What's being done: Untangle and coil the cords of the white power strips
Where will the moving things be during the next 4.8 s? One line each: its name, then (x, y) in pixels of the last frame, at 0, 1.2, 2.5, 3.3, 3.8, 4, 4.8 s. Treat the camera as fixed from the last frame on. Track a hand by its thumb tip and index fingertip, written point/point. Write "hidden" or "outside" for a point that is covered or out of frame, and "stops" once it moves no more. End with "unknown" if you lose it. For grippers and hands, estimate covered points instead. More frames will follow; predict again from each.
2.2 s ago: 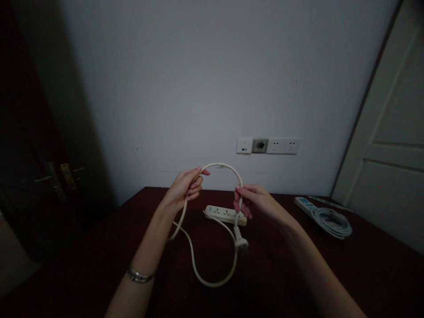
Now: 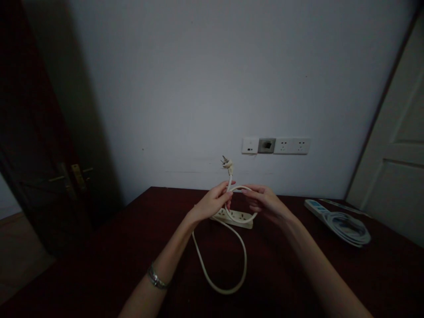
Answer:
left hand: (234, 193)/(238, 185) (229, 204)/(226, 209) (236, 213)/(240, 215) (237, 206)/(227, 198) (225, 216)/(233, 213) (224, 215)/(237, 197) (228, 190)/(227, 198)
right hand: (242, 191)/(238, 191) (242, 201)/(237, 203) (283, 168)/(283, 175) (236, 207)/(239, 216) (241, 197)/(242, 207) (241, 196)/(242, 202) (240, 189)/(241, 202)

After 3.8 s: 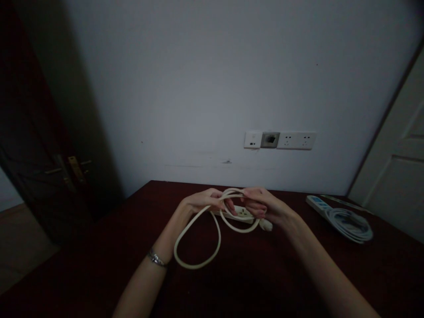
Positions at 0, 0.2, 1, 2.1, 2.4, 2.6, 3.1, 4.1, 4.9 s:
left hand: (227, 211)/(234, 209) (226, 210)/(239, 192) (230, 185)/(228, 192) (225, 176)/(230, 193) (230, 181)/(231, 189) (231, 182)/(231, 188) (223, 173)/(227, 179) (235, 186)/(235, 184) (224, 179)/(232, 192)
right hand: (244, 193)/(245, 203) (245, 191)/(245, 197) (243, 184)/(243, 197) (240, 179)/(246, 194) (241, 182)/(246, 194) (241, 186)/(245, 199) (233, 207)/(247, 215) (251, 178)/(249, 185) (249, 177)/(250, 196)

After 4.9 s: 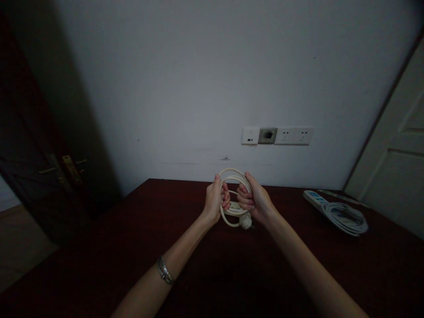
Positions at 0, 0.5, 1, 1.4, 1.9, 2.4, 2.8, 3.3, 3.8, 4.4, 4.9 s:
left hand: (220, 175)/(228, 189) (222, 174)/(223, 183) (230, 179)/(230, 177) (223, 176)/(231, 184) (218, 176)/(222, 191) (237, 183)/(243, 188) (235, 192)/(235, 194) (237, 210)/(240, 217) (243, 212)/(237, 202) (234, 196)/(235, 188) (230, 189)/(233, 196)
right hand: (245, 173)/(246, 191) (230, 183)/(239, 196) (239, 175)/(244, 189) (245, 173)/(247, 186) (241, 175)/(243, 187) (257, 167)/(261, 177) (288, 166)/(300, 171) (265, 173)/(269, 177) (226, 197)/(229, 210) (231, 199)/(236, 205) (237, 184)/(235, 195)

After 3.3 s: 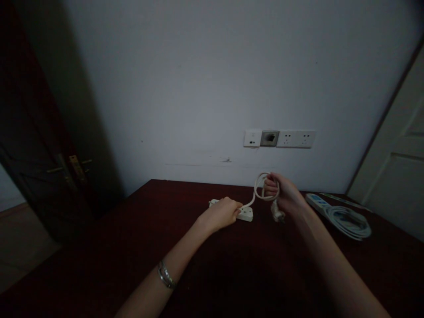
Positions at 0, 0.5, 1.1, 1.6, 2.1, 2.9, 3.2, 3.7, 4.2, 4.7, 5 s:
cream-white power strip with cord: (242, 213) (241, 214) (234, 211) (235, 211) (233, 211) (231, 211) (232, 211) (232, 213) (234, 212) (231, 197) (209, 172)
left hand: (240, 212)/(242, 218) (246, 214)/(240, 204) (237, 197)/(238, 189) (233, 191)/(236, 198) (231, 182)/(228, 194) (217, 179)/(223, 193) (211, 199)/(212, 200) (211, 198)/(212, 202) (216, 200)/(218, 216) (221, 197)/(224, 202) (213, 184)/(214, 182)
right hand: (268, 175)/(271, 179) (229, 199)/(231, 211) (234, 200)/(239, 207) (240, 186)/(238, 197) (237, 183)/(237, 195) (240, 178)/(250, 194) (239, 178)/(249, 194) (245, 174)/(253, 191) (250, 171)/(255, 189) (264, 162)/(269, 183) (288, 164)/(290, 173)

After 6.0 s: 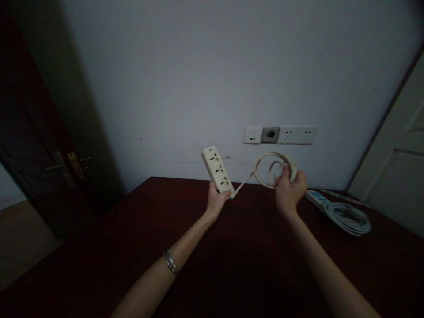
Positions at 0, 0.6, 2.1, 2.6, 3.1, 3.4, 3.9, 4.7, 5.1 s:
cream-white power strip with cord: (217, 171) (224, 193) (226, 208) (227, 209) (224, 210) (221, 212) (219, 211) (218, 214) (222, 208)
left hand: (231, 192)/(221, 183) (228, 203)/(228, 200) unknown
right hand: (279, 165)/(280, 173) (265, 168)/(267, 176) (247, 176)/(253, 189) (247, 176)/(253, 189) (246, 177)/(251, 190) (244, 174)/(250, 187) (239, 178)/(240, 189) (237, 187)/(236, 194) (244, 182)/(245, 191)

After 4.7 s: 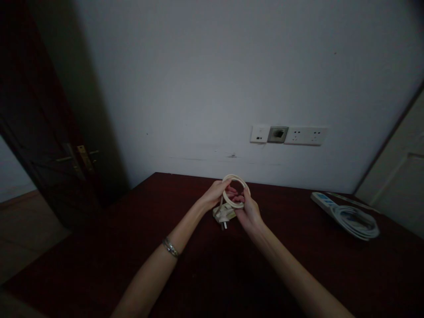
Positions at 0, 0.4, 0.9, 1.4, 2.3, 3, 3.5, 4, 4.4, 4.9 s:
cream-white power strip with cord: (224, 211) (227, 205) (242, 201) (244, 200) (243, 205) (242, 209) (243, 215) (239, 224) (247, 229) (247, 229)
left hand: (231, 180)/(234, 188) (226, 187)/(231, 193) (246, 214)/(237, 182) unknown
right hand: (244, 185)/(243, 192) (251, 180)/(252, 190) (262, 176)/(264, 182) (260, 175)/(259, 181) (238, 184)/(230, 189) (241, 221)/(237, 203) (237, 230)/(239, 209) (233, 238)/(236, 214) (229, 207)/(224, 194) (225, 209)/(227, 203)

